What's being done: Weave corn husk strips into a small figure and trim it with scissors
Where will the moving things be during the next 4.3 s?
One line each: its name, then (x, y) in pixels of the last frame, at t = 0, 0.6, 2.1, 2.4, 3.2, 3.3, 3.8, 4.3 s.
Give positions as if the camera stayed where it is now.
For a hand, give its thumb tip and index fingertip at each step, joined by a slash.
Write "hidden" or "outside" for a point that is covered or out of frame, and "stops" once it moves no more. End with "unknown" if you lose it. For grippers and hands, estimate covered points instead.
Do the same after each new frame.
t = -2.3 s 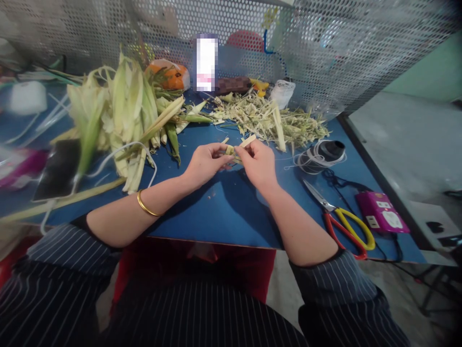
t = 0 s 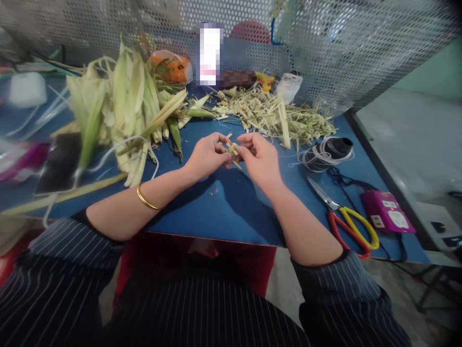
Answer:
small woven corn husk figure: (232, 150) (233, 159) (236, 156) (236, 153) (222, 125) (225, 129) (227, 132) (223, 132)
left hand: (231, 159)/(231, 148) (231, 164)/(233, 155) (244, 160)/(242, 164) (245, 161)/(237, 168) (234, 133)/(230, 132) (235, 137)/(233, 135) (233, 137)/(235, 140) (228, 133)/(228, 135)
right hand: (237, 148)/(238, 146) (234, 153)/(238, 160) (249, 130)/(250, 143) (241, 142)/(250, 153) (240, 144)/(238, 149) (229, 148)/(227, 154) (230, 155)/(233, 163) (224, 156)/(227, 167)

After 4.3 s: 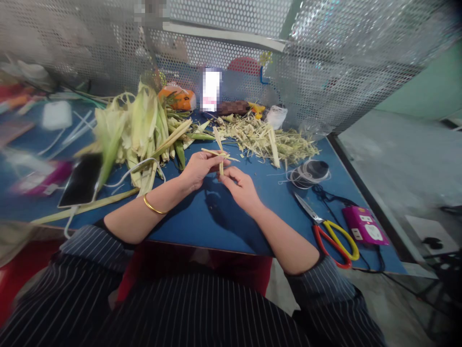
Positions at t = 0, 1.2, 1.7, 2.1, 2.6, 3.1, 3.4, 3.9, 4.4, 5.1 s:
small woven corn husk figure: (222, 156) (225, 164) (232, 181) (234, 183) (228, 167) (231, 177) (229, 169) (229, 161) (229, 163) (230, 158)
left hand: (226, 157)/(226, 158) (231, 165)/(227, 169) (240, 182)/(229, 189) (239, 188)/(231, 194) (231, 156)/(233, 170) (238, 177)/(236, 181) (234, 164)/(234, 169) (233, 163)/(232, 160) (233, 167)/(229, 162) (230, 166)/(233, 156)
right hand: (223, 176)/(225, 185) (236, 173)/(235, 181) (231, 170)/(236, 177) (234, 166)/(237, 172) (246, 154)/(241, 160) (237, 163)/(236, 170) (254, 154)/(254, 154) (226, 171)/(230, 177) (231, 172)/(230, 179) (233, 169)/(231, 173)

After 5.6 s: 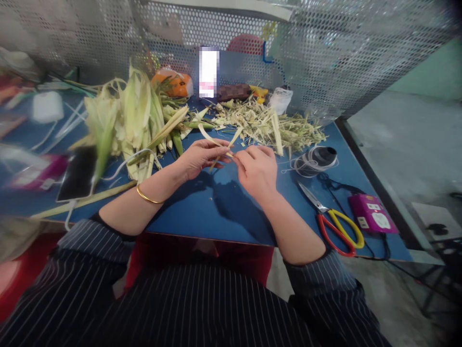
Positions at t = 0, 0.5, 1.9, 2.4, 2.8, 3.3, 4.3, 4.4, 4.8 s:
small woven corn husk figure: (227, 151) (233, 167) (228, 155) (227, 154) (233, 173) (227, 159) (228, 154) (228, 154) (230, 158)
left hand: (229, 151)/(231, 146) (238, 167)/(240, 168) (233, 155)/(230, 159) (230, 150)/(228, 155) (234, 175)/(233, 184) (227, 157)/(229, 163) (233, 158)/(235, 156) stops
right hand: (235, 157)/(234, 162) (237, 154)/(240, 164) (231, 162)/(236, 172) (236, 154)/(238, 162) (236, 155)/(239, 162) (238, 158)/(234, 164) (226, 165)/(224, 168) (233, 159)/(233, 163) (234, 157)/(237, 160)

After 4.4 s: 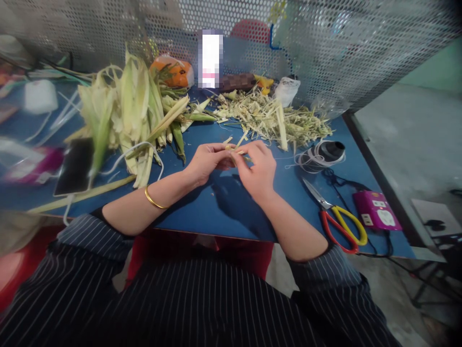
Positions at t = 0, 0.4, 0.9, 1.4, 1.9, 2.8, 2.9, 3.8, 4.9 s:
small woven corn husk figure: (230, 148) (233, 152) (227, 146) (231, 151) (235, 154) (231, 148) (231, 149) (233, 152) (240, 165)
left hand: (237, 153)/(239, 150) (237, 154)/(240, 150) (231, 148)/(231, 144) (234, 159)/(237, 154) (235, 159)/(240, 159) (232, 153)/(230, 146) (233, 155)/(230, 148) (235, 157)/(233, 152) (238, 170)/(240, 166)
right hand: (236, 153)/(236, 158) (237, 151)/(240, 154) (237, 155)/(231, 149) (234, 154)/(237, 156) (237, 153)/(245, 160) (238, 149)/(237, 150) (238, 148)/(235, 151) (238, 155)/(239, 156) (241, 151)/(241, 156)

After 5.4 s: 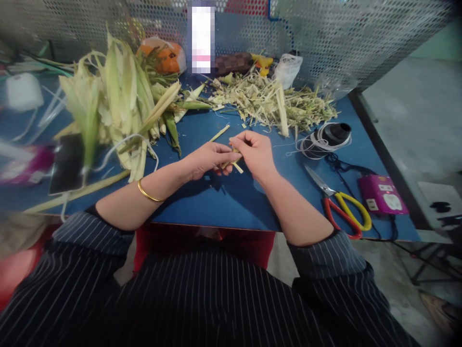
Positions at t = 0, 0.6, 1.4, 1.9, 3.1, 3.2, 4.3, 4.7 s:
small woven corn husk figure: (235, 157) (237, 155) (225, 129) (223, 130) (221, 133) (229, 142) (231, 155) (234, 157)
left hand: (244, 157)/(233, 164) (241, 158)/(236, 165) (232, 138)/(234, 136) (227, 133)/(228, 129) (226, 133)/(227, 136) (231, 140)/(232, 143) (239, 155)/(231, 166) (242, 161)/(232, 171)
right hand: (231, 139)/(232, 147) (237, 134)/(235, 140) (225, 145)/(225, 153) (224, 156)/(232, 161) (234, 135)/(234, 145) (235, 132)/(234, 138) (228, 144)/(229, 148) (233, 139)/(235, 144)

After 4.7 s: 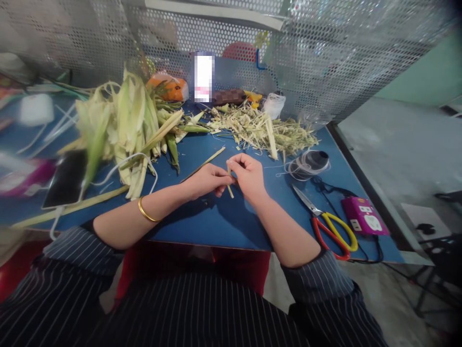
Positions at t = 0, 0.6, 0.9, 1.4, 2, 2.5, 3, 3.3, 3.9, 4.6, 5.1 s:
small woven corn husk figure: (229, 177) (225, 167) (227, 172) (228, 175) (227, 171) (227, 171) (221, 152) (220, 153) (226, 168) (229, 171) (223, 161)
left hand: (236, 180)/(227, 189) (232, 169)/(228, 176) (235, 174)/(226, 182) (235, 177)/(226, 187) (233, 165)/(237, 175) (235, 171)/(235, 176) (226, 158)/(225, 153) (225, 157)/(223, 151) (232, 159)/(231, 165) (234, 172)/(235, 175) (223, 152)/(232, 161)
right hand: (228, 161)/(230, 166) (230, 159)/(232, 163) (231, 159)/(231, 162) (226, 163)/(229, 170) (238, 149)/(237, 152) (235, 153)/(235, 160) (220, 168)/(224, 176) (220, 169)/(224, 178) (232, 156)/(235, 161) (235, 157)/(237, 164) (245, 143)/(237, 155)

